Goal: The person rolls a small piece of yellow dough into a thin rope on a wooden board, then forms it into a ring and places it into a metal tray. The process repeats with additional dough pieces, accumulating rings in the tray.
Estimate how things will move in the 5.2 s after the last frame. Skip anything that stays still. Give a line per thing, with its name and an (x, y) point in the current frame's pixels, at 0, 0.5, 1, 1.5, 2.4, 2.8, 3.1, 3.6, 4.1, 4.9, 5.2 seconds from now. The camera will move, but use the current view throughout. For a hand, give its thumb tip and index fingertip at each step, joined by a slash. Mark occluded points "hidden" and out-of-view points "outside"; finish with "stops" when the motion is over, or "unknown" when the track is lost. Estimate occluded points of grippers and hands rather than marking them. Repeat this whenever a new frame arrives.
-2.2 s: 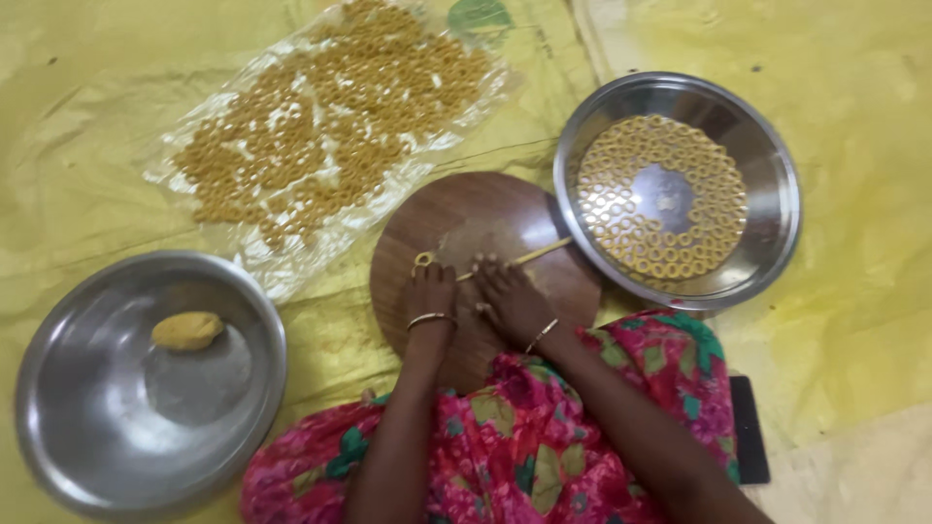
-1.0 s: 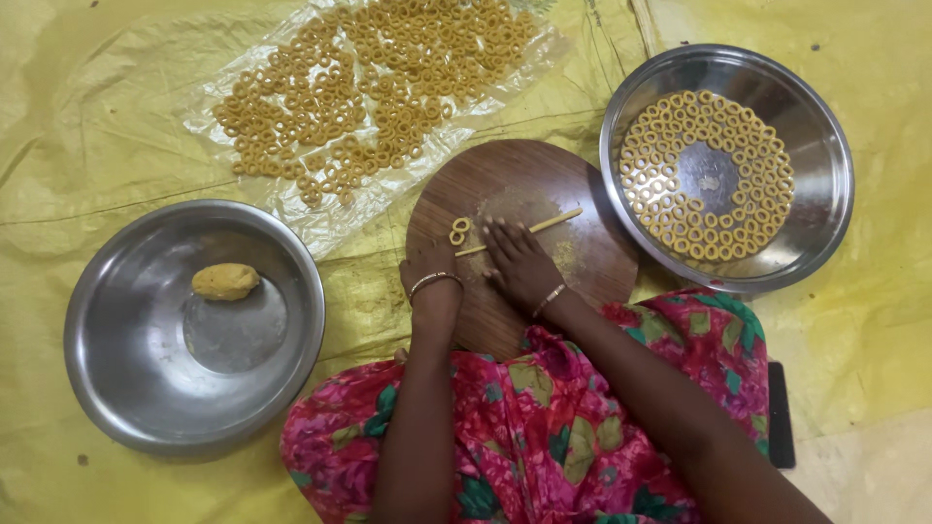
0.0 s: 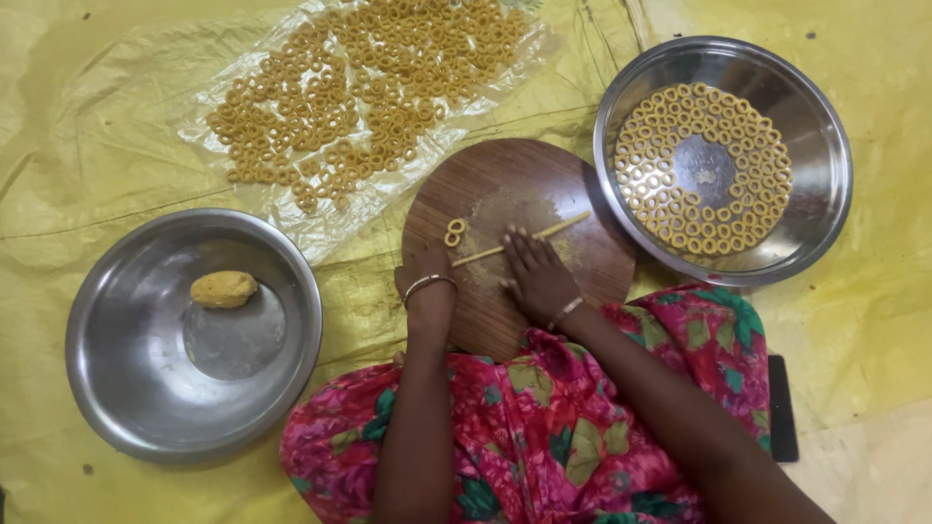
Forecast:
left hand: (456, 274)/(439, 255) (439, 260)/(439, 248) (437, 262)/(434, 252) (435, 267)/(433, 253) (430, 270)/(427, 254) (438, 275)/(434, 256) (436, 272)/(432, 254) (435, 273)/(432, 250) (452, 260)/(446, 258) (450, 261)/(440, 246) (443, 264)/(439, 244)
right hand: (505, 277)/(507, 235) (489, 256)/(490, 214) (489, 264)/(487, 222) (489, 296)/(484, 253) (487, 277)/(484, 234) (501, 275)/(502, 231) (509, 277)/(508, 237) (498, 265)/(498, 222) (505, 255)/(505, 214) (505, 267)/(503, 227) (511, 276)/(511, 235)

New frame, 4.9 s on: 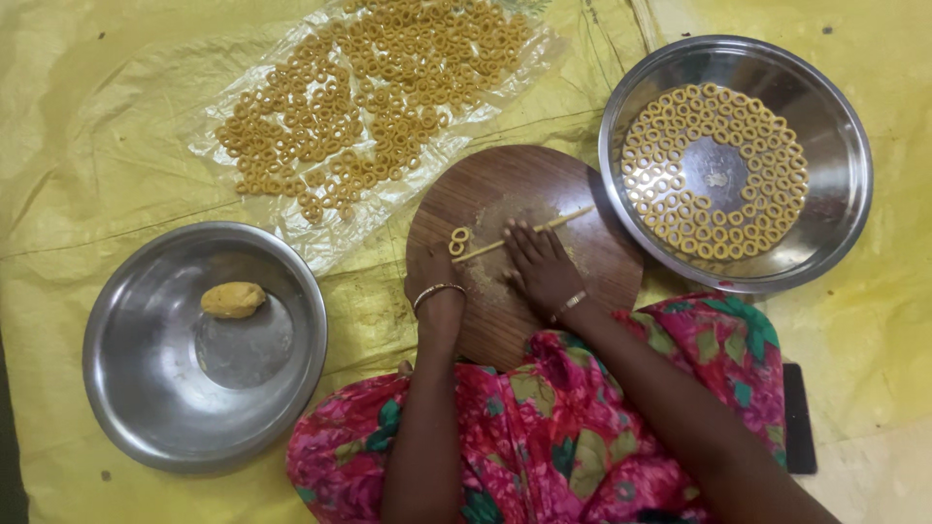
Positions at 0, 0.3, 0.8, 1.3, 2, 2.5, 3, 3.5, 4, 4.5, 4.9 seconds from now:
yellow dough rope: (520, 236) (523, 240) (521, 232) (525, 234) (523, 208) (514, 200) (523, 205) (526, 202) (534, 199) (543, 201) (543, 201)
yellow dough ring: hidden hidden hidden hidden hidden hidden hidden hidden hidden (483, 256) (509, 261)
left hand: (453, 266)/(442, 251) (446, 269)/(442, 249) (455, 270)/(452, 252) (459, 274)/(455, 258) (485, 266)/(483, 261) (483, 261)/(481, 256) (488, 256)/(491, 257) (495, 260)/(496, 257) (500, 260)/(501, 259) (479, 250)/(479, 246) (503, 259)/(501, 254)
right hand: (509, 272)/(507, 230) (515, 280)/(515, 238) (540, 244)/(534, 214) (568, 218)/(562, 208) (500, 281)/(509, 267) (507, 285)/(500, 274) (514, 267)/(517, 254) (520, 261)/(511, 253) (511, 268)/(509, 257) (510, 267)/(504, 253) (519, 257)/(518, 251)

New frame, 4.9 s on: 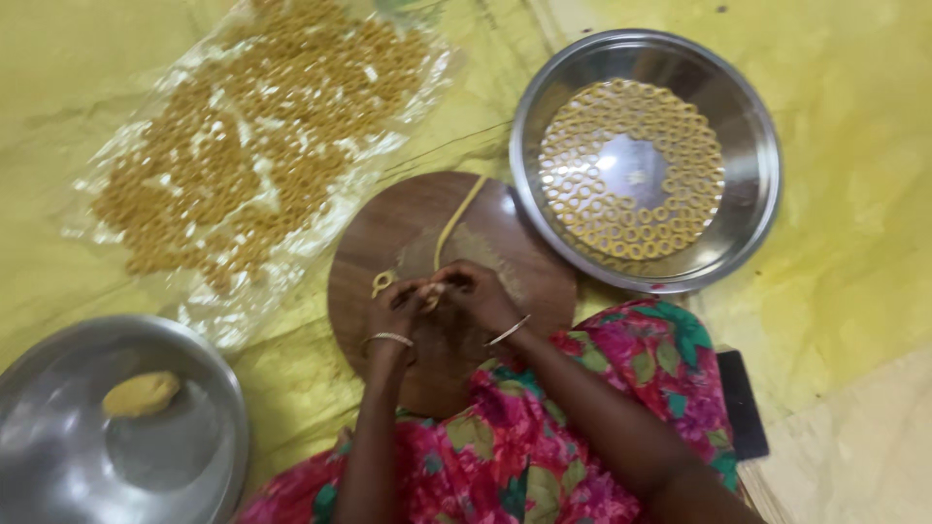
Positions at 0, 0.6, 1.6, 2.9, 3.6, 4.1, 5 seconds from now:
yellow dough ring: (383, 281) (383, 281) (383, 281) (390, 289) (379, 283) (425, 287) hidden
yellow dough ring: (431, 293) (447, 299) (682, 191) hidden hidden hidden hidden
left hand: (425, 290)/(424, 284) (433, 299)/(431, 284) (432, 309)/(430, 296) (380, 298)/(378, 289) (383, 288)/(380, 281) (419, 292)/(413, 283) (418, 295)/(413, 285)
right hand: (439, 288)/(437, 281) (453, 292)/(449, 285) (662, 186)/(669, 182) (562, 212)/(558, 203) (451, 284)/(439, 272) (435, 286)/(431, 283) (662, 213)/(668, 210)

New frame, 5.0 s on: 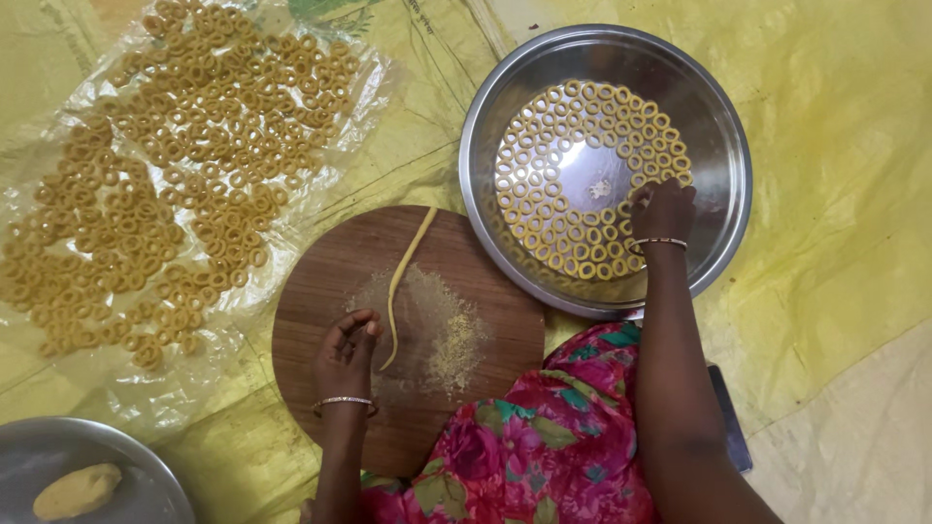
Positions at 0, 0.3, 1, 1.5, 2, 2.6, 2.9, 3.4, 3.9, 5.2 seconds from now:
yellow dough rope: (396, 281) (396, 281) (396, 281) (396, 281) (396, 281) (396, 281) (396, 281) (387, 270) (366, 288) (378, 267)
yellow dough ring: hidden hidden (330, 337) (364, 322) hidden hidden hidden hidden hidden hidden
left hand: (374, 326)/(368, 313) (377, 322)/(370, 310) (324, 347)/(321, 330) (355, 328)/(349, 317) (378, 332)/(375, 318) (380, 330)/(375, 317) (372, 330)/(364, 317) (377, 348)/(372, 337) (360, 333)/(353, 332) (355, 309)/(359, 298)
right hand: (638, 201)/(644, 197) (637, 200)/(637, 196) (432, 282)/(419, 275) (371, 326)/(368, 316) (603, 182)/(604, 176) (586, 189)/(581, 189) (587, 189)/(586, 187) (416, 254)/(396, 238) (397, 259)/(378, 247) (393, 314)/(382, 306)

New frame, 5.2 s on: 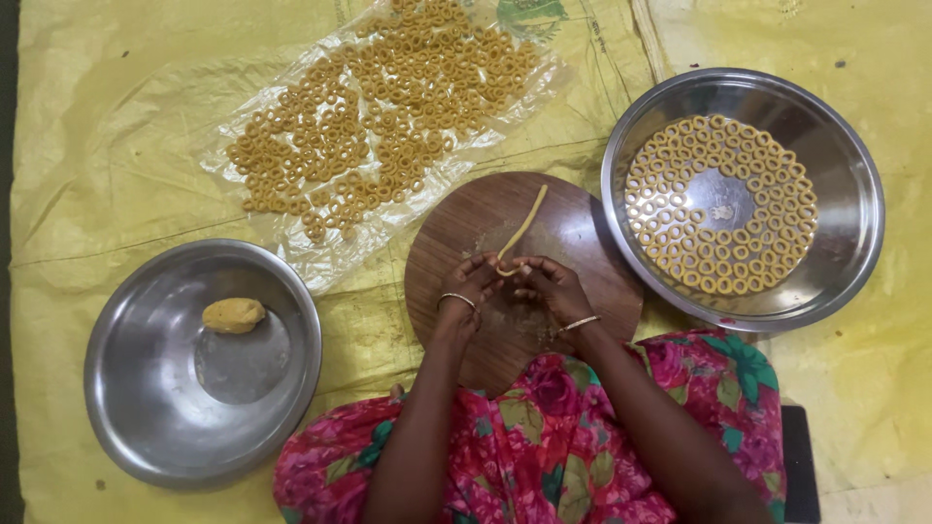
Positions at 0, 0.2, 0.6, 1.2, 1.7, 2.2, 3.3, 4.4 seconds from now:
yellow dough ring: hidden hidden hidden hidden hidden (480, 258) (508, 270) (507, 259)
left hand: (493, 260)/(496, 255) (493, 261)/(495, 255) (495, 261)/(496, 258) (500, 269)/(500, 262) (503, 269)/(499, 261) (481, 253)/(474, 246) (498, 268)/(495, 251) (493, 261)/(491, 253)

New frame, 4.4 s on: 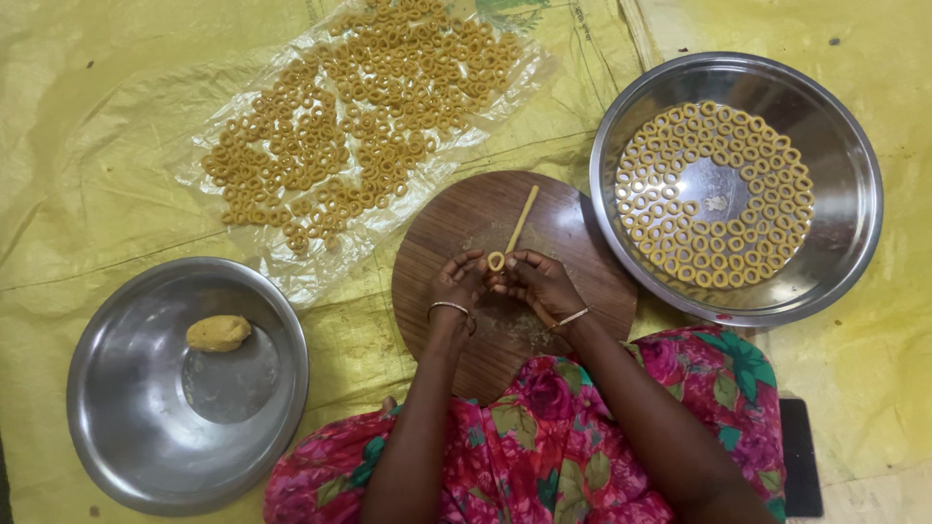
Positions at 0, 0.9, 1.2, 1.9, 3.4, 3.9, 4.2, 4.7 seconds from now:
yellow dough rope: (520, 224) (520, 224) (520, 224) (520, 224) (505, 274) (504, 249) (496, 259) (496, 255)
left hand: (481, 263)/(479, 254) (489, 270)/(484, 248) (493, 275)/(493, 259) (502, 271)/(506, 262) (471, 288)/(475, 271) (435, 263)/(434, 254) (427, 256)/(425, 252) (427, 253)/(432, 257)
right hand: (513, 260)/(501, 261) (518, 257)/(517, 252) (705, 178)/(707, 169) (731, 215)/(732, 216) (544, 268)/(535, 257) (489, 282)/(484, 240) (486, 296)/(484, 256) (485, 285)/(487, 242)

